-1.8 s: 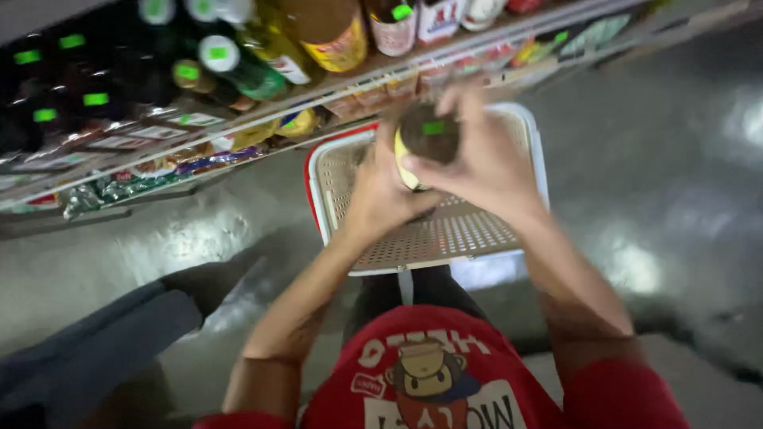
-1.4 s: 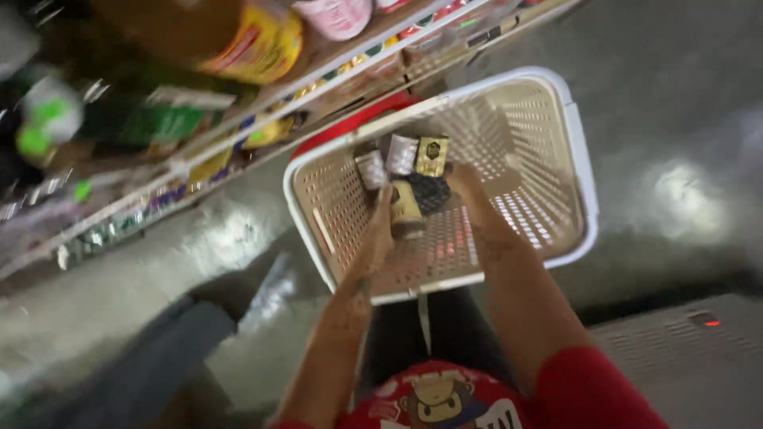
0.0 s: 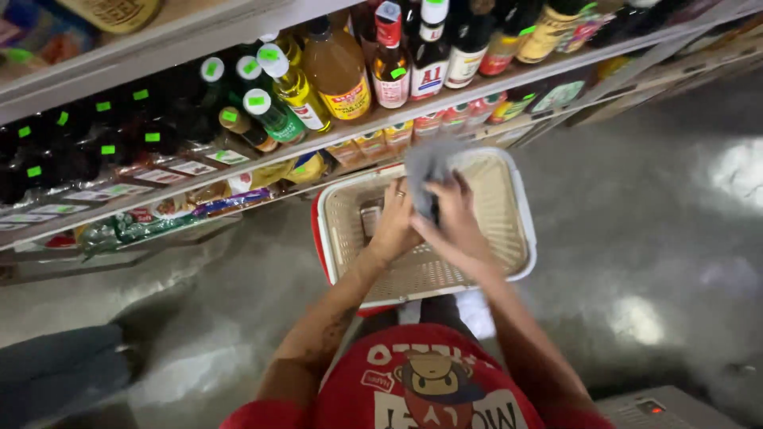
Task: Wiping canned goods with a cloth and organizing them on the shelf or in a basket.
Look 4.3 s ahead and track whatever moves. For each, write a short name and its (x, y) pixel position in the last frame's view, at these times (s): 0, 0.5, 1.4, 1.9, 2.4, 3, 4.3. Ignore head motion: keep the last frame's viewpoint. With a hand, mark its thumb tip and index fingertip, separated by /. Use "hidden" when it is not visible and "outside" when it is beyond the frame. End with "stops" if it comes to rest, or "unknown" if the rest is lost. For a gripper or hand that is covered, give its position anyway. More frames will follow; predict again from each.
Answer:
gray cloth: (427, 173) (467, 162) (437, 134) (358, 135) (401, 189) (399, 189) (377, 121)
cream-labeled corned beef can: hidden (403, 175) (403, 172) (334, 150) (362, 148) (352, 153) (327, 127)
left hand: (431, 232)/(425, 184) (397, 159)/(377, 132) (432, 213)/(387, 135) (353, 143)/(343, 124) (377, 175)/(340, 117) (321, 161)/(335, 121) (341, 129)/(314, 102)
right hand: (423, 223)/(431, 186) (511, 160)/(469, 141) (450, 128)/(443, 115) (346, 189)/(352, 141) (416, 130)/(400, 122) (432, 143)/(395, 131) (356, 148)/(375, 112)

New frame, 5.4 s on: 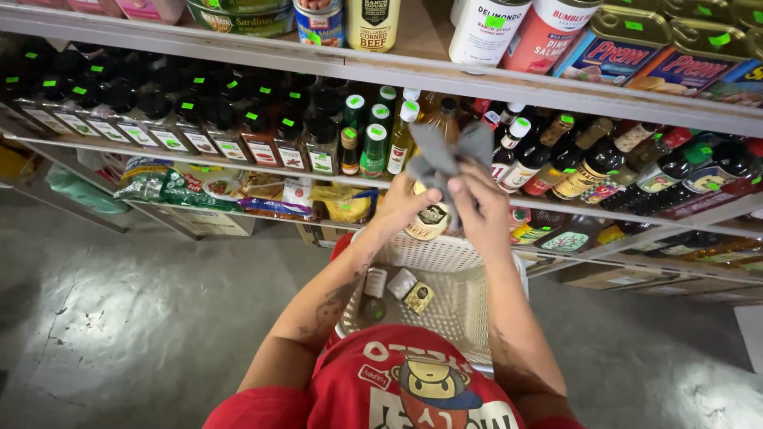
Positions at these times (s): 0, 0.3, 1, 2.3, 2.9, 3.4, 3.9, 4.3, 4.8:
gray cloth: (451, 157) (445, 159) (454, 177) (494, 172) (429, 225) (473, 174) (524, 76) (515, 81) (515, 91)
cream-labeled corned beef can: (429, 212) (429, 216) (420, 156) (429, 184) (426, 170) (434, 140) outside outside outside
left hand: (441, 199)/(439, 170) (446, 212)/(443, 187) (399, 143)/(408, 147) (411, 151)/(412, 149) (425, 170)/(403, 132) (436, 170)/(424, 98) (441, 34)/outside (421, 29)/outside (426, 31)/outside
right hand: (457, 179)/(451, 182) (448, 187)/(443, 188) (438, 210)/(432, 196) (508, 172)/(518, 148) (457, 195)/(441, 189) (443, 191)/(471, 148) (432, 47)/outside (428, 46)/(468, 9) (444, 47)/(454, 37)

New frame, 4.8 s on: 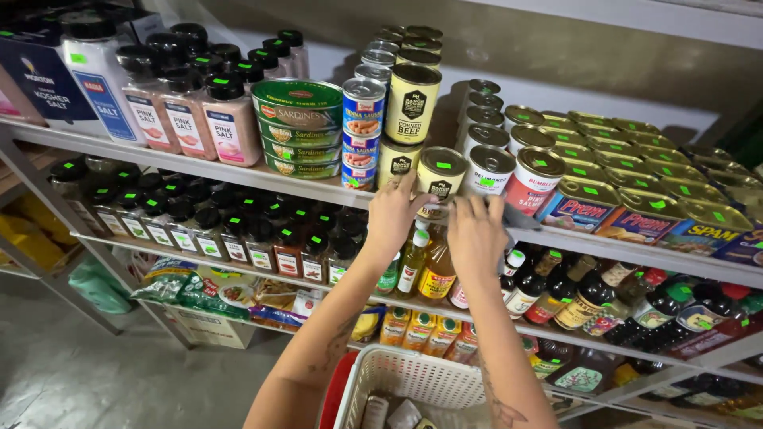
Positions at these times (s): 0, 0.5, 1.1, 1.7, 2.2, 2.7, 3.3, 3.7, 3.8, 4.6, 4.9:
gray cloth: (505, 244) (504, 253) (506, 255) (508, 256) (484, 350) (466, 421) outside outside outside (526, 340) (457, 340)
cream-labeled corned beef can: (440, 175) (443, 172) (446, 166) (442, 166) (446, 187) hidden hidden hidden hidden hidden (467, 196)
cream-labeled corned beef can: outside outside outside outside outside outside (442, 428) (435, 428) (427, 423) (458, 351) (445, 311)
left hand: (436, 198)/(415, 170) (431, 194)/(422, 189) (438, 192)/(429, 185) (434, 208)/(427, 194) (441, 214)/(436, 189) (457, 405)/(460, 386) outside outside/(424, 426) outside/(430, 424) (465, 394)/(455, 324) (457, 332)/(448, 312)
right hand: (449, 210)/(456, 203) (453, 219)/(453, 197) (437, 231)/(450, 192) (446, 240)/(449, 209) (459, 244)/(455, 208) (467, 388)/(471, 388) (434, 420)/(472, 428) outside/(445, 422) outside/(450, 414) (534, 317)/(560, 315) (446, 345)/(473, 319)

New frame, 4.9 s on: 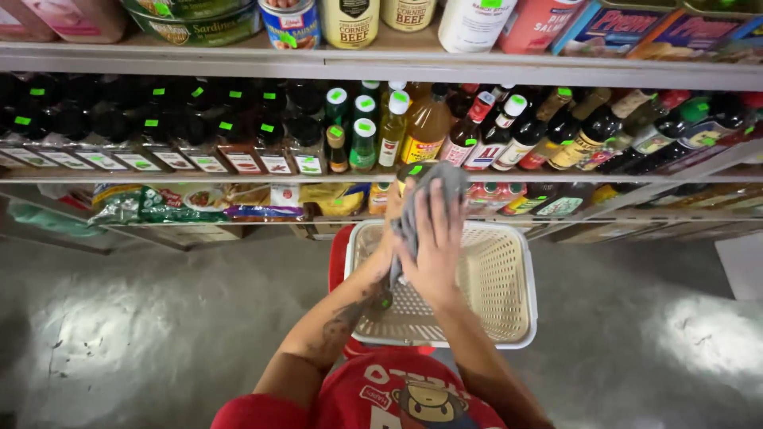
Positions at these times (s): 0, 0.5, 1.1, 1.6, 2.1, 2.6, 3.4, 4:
gray cloth: (427, 209) (477, 210) (440, 204) (430, 230) (440, 232) (456, 189) (435, 176) (427, 238)
cream-labeled corned beef can: (412, 179) (436, 192) (428, 169) (418, 167) (411, 165) (420, 160) (408, 168) (431, 173)
left hand: (427, 199)/(417, 179) (447, 235)/(437, 166) (419, 160)/(417, 148) (405, 135)/(393, 133) (368, 133)/(389, 132) (445, 168)/(416, 141) (426, 162)/(412, 140) (434, 159)/(414, 122)
right hand: (415, 216)/(442, 183) (474, 200)/(481, 178) (442, 191)/(454, 156) (447, 185)/(463, 175) (462, 209)/(460, 195) (430, 208)/(452, 165) (429, 209)/(444, 156) (466, 175)/(453, 177)

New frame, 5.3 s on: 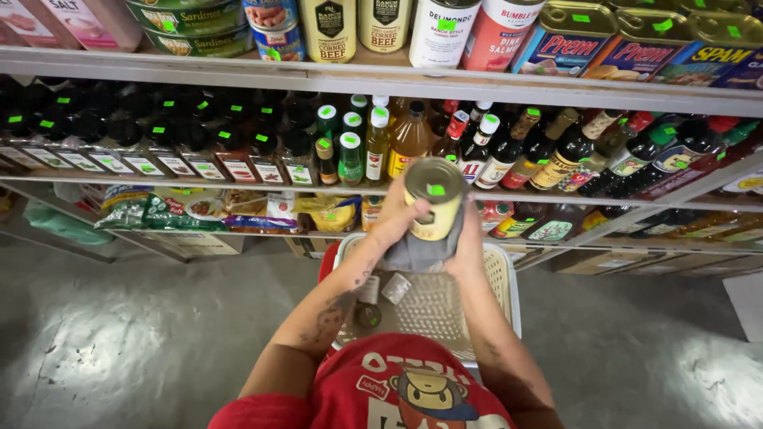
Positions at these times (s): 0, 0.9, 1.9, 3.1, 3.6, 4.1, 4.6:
gray cloth: (422, 249) (448, 205) (446, 246) (449, 233) (420, 102) (413, 100) (409, 111)
cream-labeled corned beef can: (432, 198) (429, 203) (432, 196) (437, 151) (414, 6) outside outside
left hand: (442, 204)/(427, 158) (430, 197)/(443, 173) (407, 173)/(414, 172) (437, 181)/(423, 115) (398, 41)/outside (387, 31)/outside (392, 27)/(366, 18)
right hand: (475, 194)/(457, 182) (460, 203)/(459, 177) (467, 186)/(463, 167) (423, 199)/(456, 146) (419, 48)/outside (398, 52)/(439, 11) (396, 47)/(419, 42)

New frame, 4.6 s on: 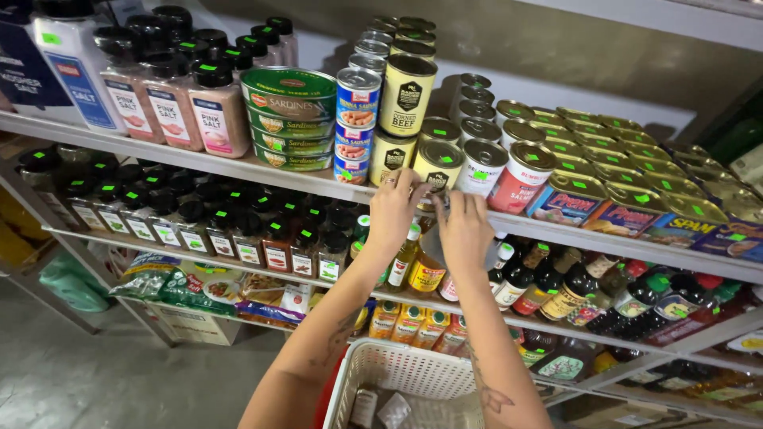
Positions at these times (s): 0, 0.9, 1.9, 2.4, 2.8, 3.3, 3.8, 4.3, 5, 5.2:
gray cloth: (436, 244) (434, 259) (447, 257) (449, 263) (450, 268) (428, 414) outside outside (465, 337) (452, 320)
white-labeled can with green sticker: outside outside outside outside outside outside outside (400, 426) (429, 379) (441, 360)
left hand: (432, 187)/(414, 178) (428, 182)/(416, 179) (425, 188)/(419, 172) (419, 199)/(418, 169) (429, 201)/(422, 181) (413, 398)/(414, 386) outside/(376, 426) outside/(395, 397) (441, 386)/(440, 332) (448, 387)/(448, 326)
right hand: (432, 199)/(450, 197) (428, 204)/(444, 182) (443, 217)/(439, 179) (446, 216)/(440, 176) (450, 217)/(442, 177) (426, 378)/(435, 375) outside (422, 423)/(415, 425) (441, 365)/(438, 359) (462, 331)/(479, 310)

